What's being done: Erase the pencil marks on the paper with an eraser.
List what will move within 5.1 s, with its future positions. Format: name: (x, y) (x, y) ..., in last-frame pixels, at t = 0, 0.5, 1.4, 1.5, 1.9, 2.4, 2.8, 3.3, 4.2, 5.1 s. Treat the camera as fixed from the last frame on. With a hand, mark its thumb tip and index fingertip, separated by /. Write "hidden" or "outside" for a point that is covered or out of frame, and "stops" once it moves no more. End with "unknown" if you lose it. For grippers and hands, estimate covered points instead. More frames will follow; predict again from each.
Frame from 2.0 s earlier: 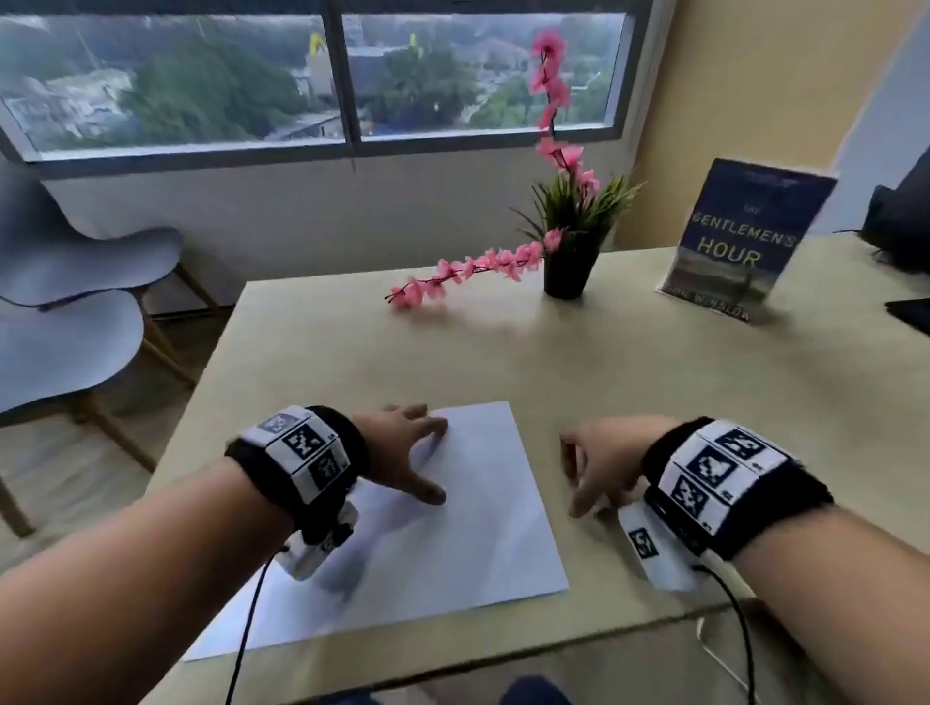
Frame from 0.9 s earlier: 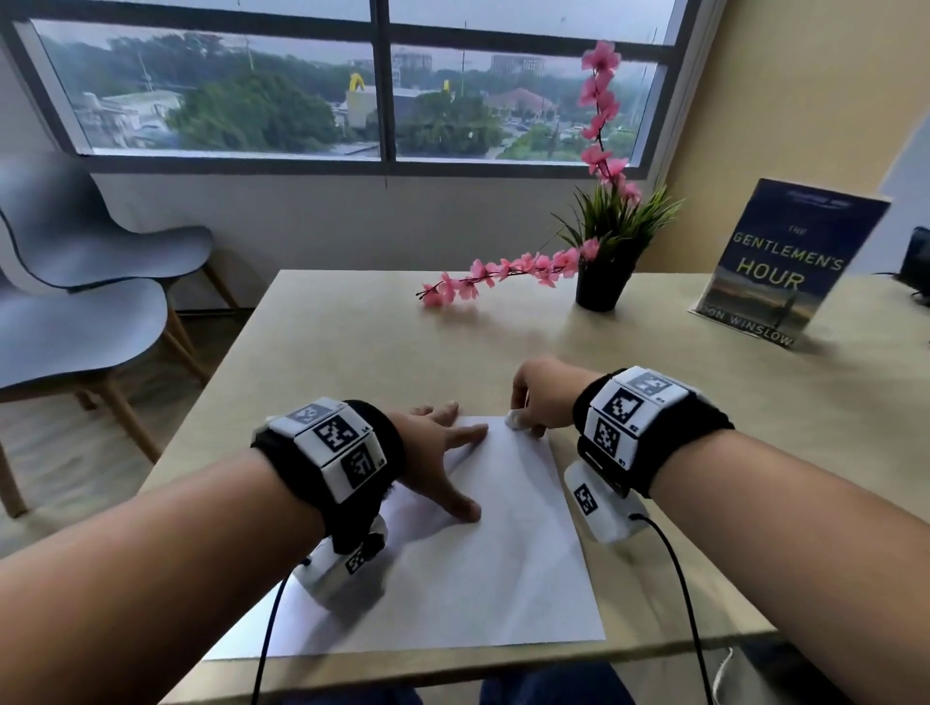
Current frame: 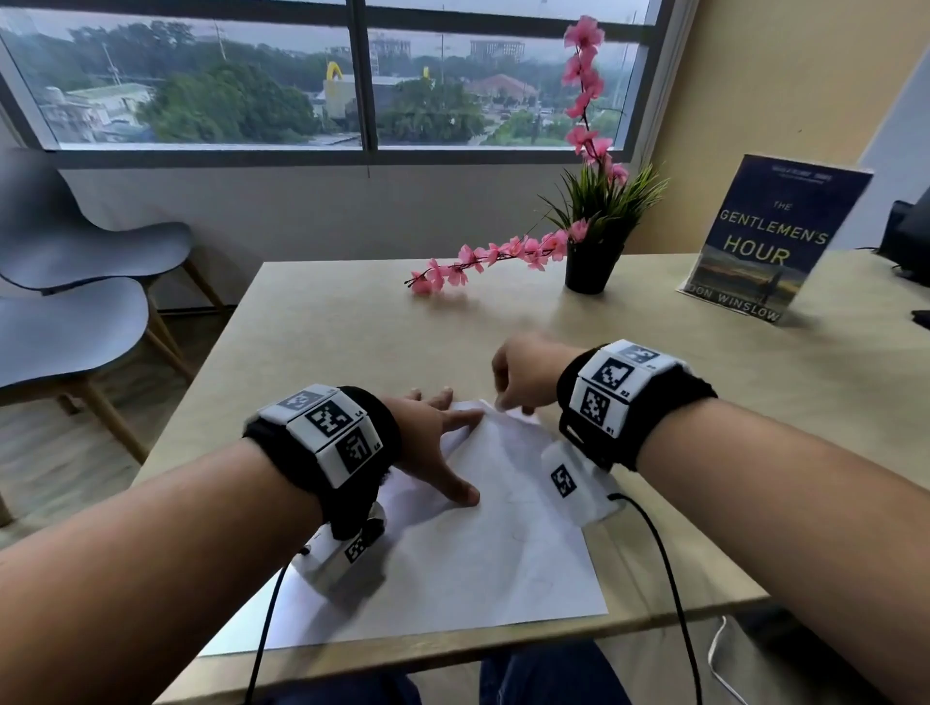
white sheet of paper: (424, 513) (424, 513) (424, 513) (424, 513) (424, 513) (425, 522) (437, 524) (437, 525) (438, 524) (428, 486)
small white eraser: (501, 406) (504, 410) (485, 431) (502, 411) (510, 410) (511, 410) (518, 405) (501, 440) (529, 422) (523, 439)
left hand: (478, 501)/(482, 406) (483, 499)/(492, 401) (483, 500)/(498, 401) (484, 500)/(497, 402) (483, 500)/(494, 402) (508, 476)/(505, 402) (508, 479)/(500, 403) (507, 479)/(501, 400) (507, 481)/(499, 402) (499, 498)/(490, 404)
right hand: (503, 395)/(510, 394) (505, 407)/(513, 405) (493, 427)/(497, 423) (502, 411)/(507, 407) (509, 408)/(514, 405) (509, 410)/(513, 402) (513, 401)/(521, 399) (498, 440)/(505, 431) (524, 422)/(529, 414) (523, 435)/(535, 426)

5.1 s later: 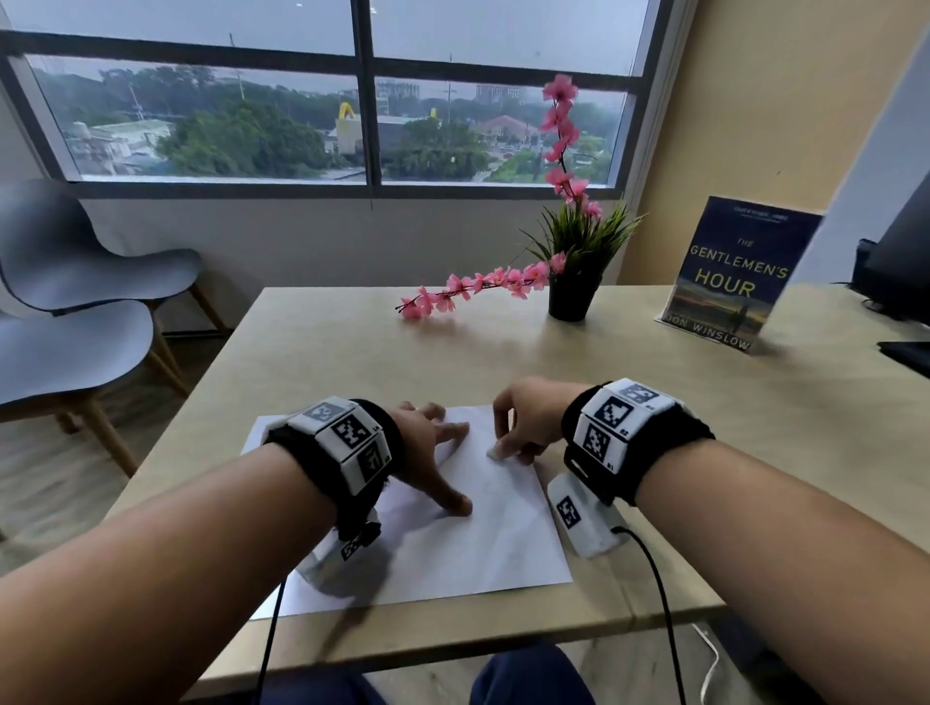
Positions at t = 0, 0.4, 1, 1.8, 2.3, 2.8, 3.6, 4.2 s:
white sheet of paper: (403, 497) (382, 514) stops
small white eraser: (496, 455) (492, 451) (483, 472) (509, 459) (491, 483) (493, 494) (514, 477) (527, 510)
right hand: (496, 451)/(508, 443) (489, 449)/(501, 442) (483, 469)/(490, 459) (503, 460)/(515, 451) (490, 474)/(502, 468) (485, 494)/(497, 480) (507, 481)/(516, 467) (523, 512)/(531, 497)

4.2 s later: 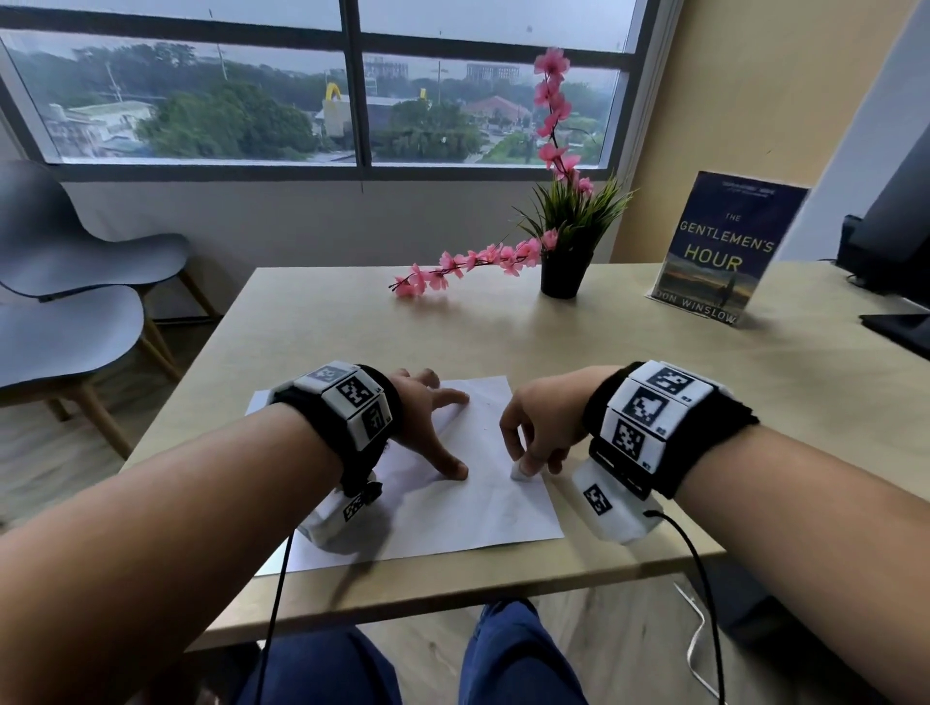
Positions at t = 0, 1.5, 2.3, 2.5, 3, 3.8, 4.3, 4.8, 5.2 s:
white sheet of paper: (392, 462) (392, 462) (392, 462) (392, 462) (392, 462) (392, 462) (371, 504) (393, 501) (395, 502)
small white eraser: (520, 474) (485, 451) (494, 466) (486, 491) (488, 481) (503, 493) (503, 481) (448, 405) (452, 405)
left hand: (469, 478)/(467, 396) (461, 495)/(464, 405) (462, 498)/(465, 405) (462, 498)/(464, 405) (463, 495)/(462, 405) (464, 497)/(463, 406) (408, 452)/(408, 378) (411, 487)/(414, 398) (413, 491)/(421, 399)
right hand: (516, 476)/(524, 462) (480, 452)/(489, 442) (488, 464)/(499, 452) (478, 492)/(493, 477) (478, 485)/(494, 469) (496, 497)/(510, 481) (498, 482)/(507, 467) (447, 402)/(460, 397) (453, 396)/(462, 391)

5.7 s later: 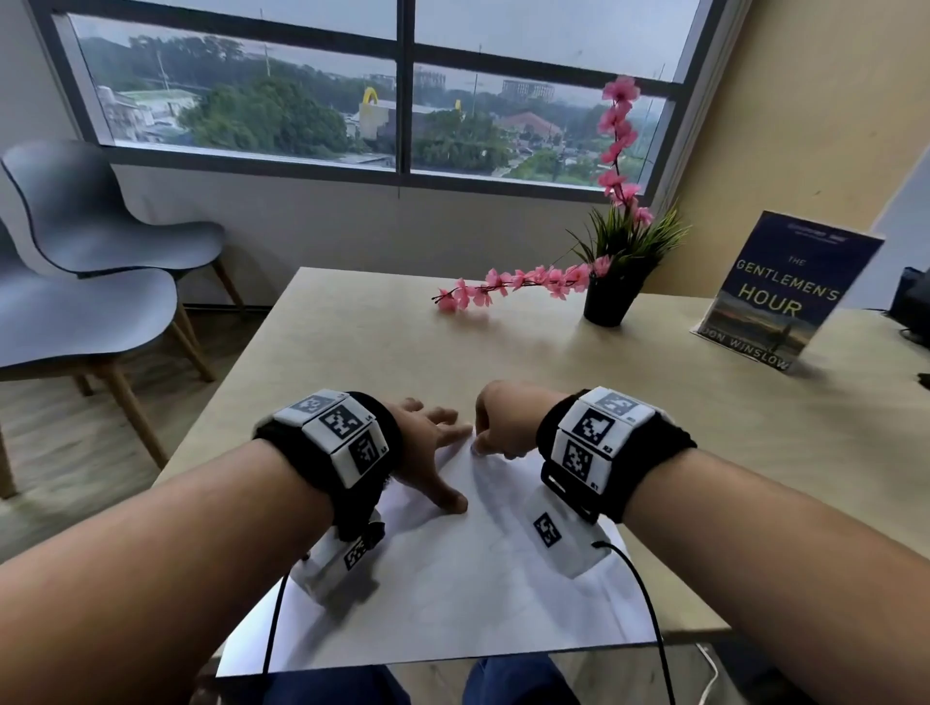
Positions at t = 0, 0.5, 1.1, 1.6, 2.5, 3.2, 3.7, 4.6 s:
white sheet of paper: (443, 532) (443, 532) (443, 532) (443, 532) (451, 500) stops
small white eraser: (477, 449) (485, 439) (481, 446) (486, 451) (487, 438) (476, 445) (478, 460) (498, 456)
left hand: (466, 504)/(473, 419) (467, 508)/(469, 420) (467, 507)/(468, 420) (466, 509)/(468, 421) (467, 483)/(464, 409) (473, 499)/(466, 409) stops
right hand: (483, 438)/(495, 433) (482, 431)/(502, 434) (477, 441)/(497, 437) (487, 445)/(498, 446) (487, 432)/(498, 423) (474, 440)/(490, 436) (479, 453)/(497, 449) (498, 448)/(514, 450)

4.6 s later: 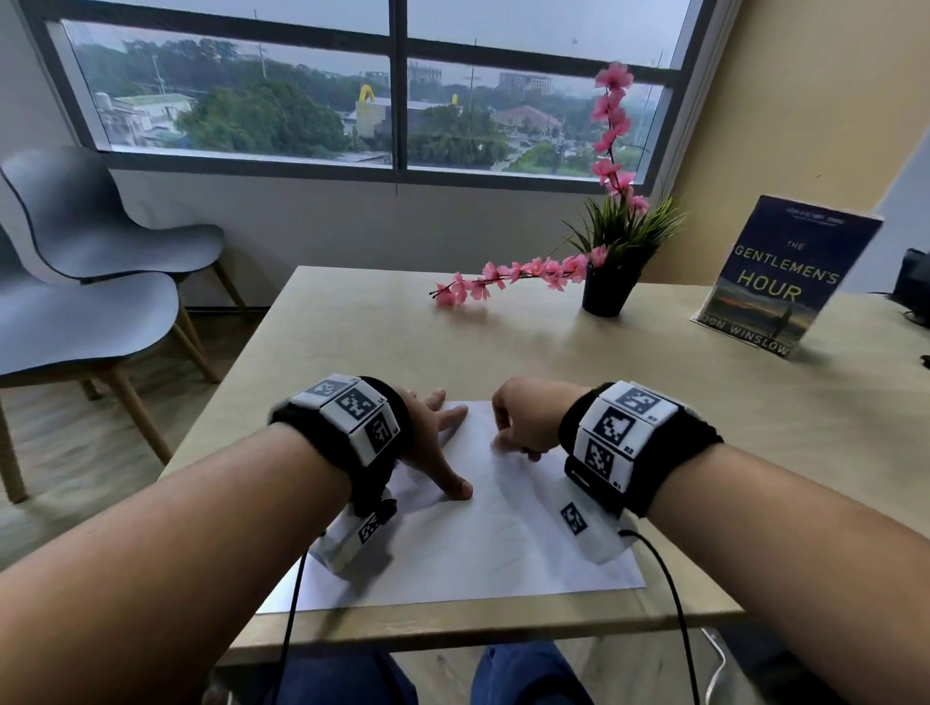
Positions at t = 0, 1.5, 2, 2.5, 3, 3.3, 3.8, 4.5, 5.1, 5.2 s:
white sheet of paper: (450, 490) (450, 490) (450, 490) (450, 490) (450, 490) (450, 490) (447, 488) (450, 461) stops
small white eraser: (497, 448) (501, 478) (503, 460) (481, 481) (494, 481) (501, 496) (513, 484) (509, 456) (496, 490) (511, 462)
right hand: (496, 440)/(513, 441) (496, 473)/(510, 463) (499, 457)/(516, 455) (480, 474)/(498, 468) (486, 482)/(503, 468) (497, 493)/(514, 479) (506, 484)/(522, 473) (508, 449)/(522, 451) (489, 489)/(506, 477) (502, 466)/(516, 456)

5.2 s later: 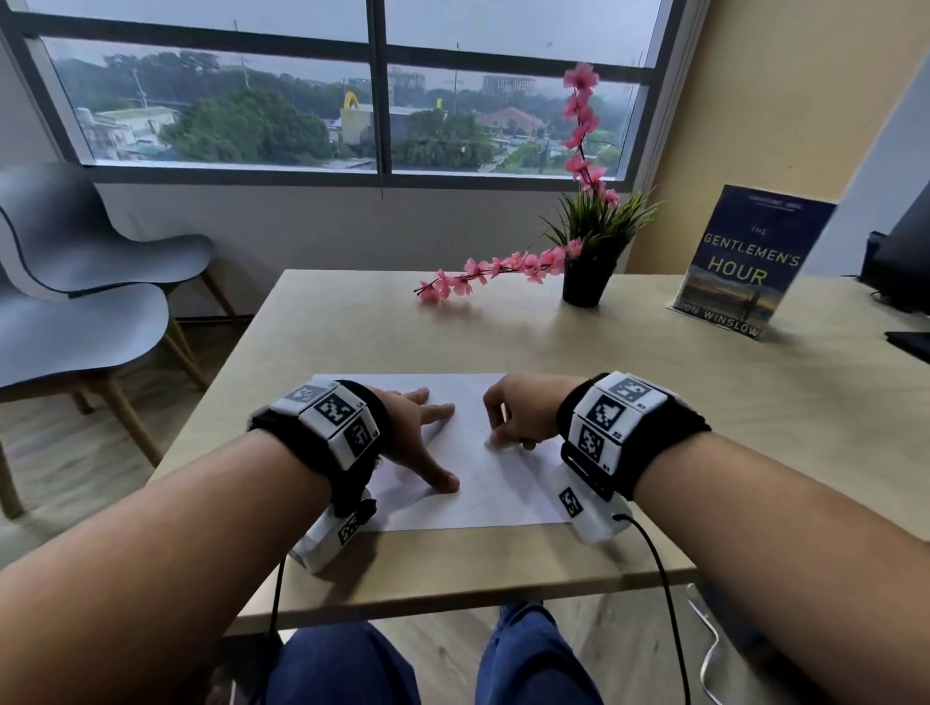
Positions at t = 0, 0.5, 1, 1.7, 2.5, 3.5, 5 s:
white sheet of paper: (436, 443) (436, 443) (436, 443) (436, 443) (436, 443) (436, 443) (420, 454)
small white eraser: (493, 443) (497, 462) (503, 478) (473, 488) (492, 476) (485, 504) (522, 479)
left hand: (459, 485)/(453, 401) (459, 486)/(452, 401) (459, 486)/(452, 401) (459, 487)/(452, 400) (458, 486)/(451, 400) (460, 485)/(451, 400) (448, 418)/(422, 349)
right hand: (484, 447)/(497, 438) (494, 460)/(510, 448) (498, 476)/(513, 465) (468, 486)/(484, 474) (485, 478)/(503, 466) (479, 495)/(495, 487) (520, 470)/(528, 468)

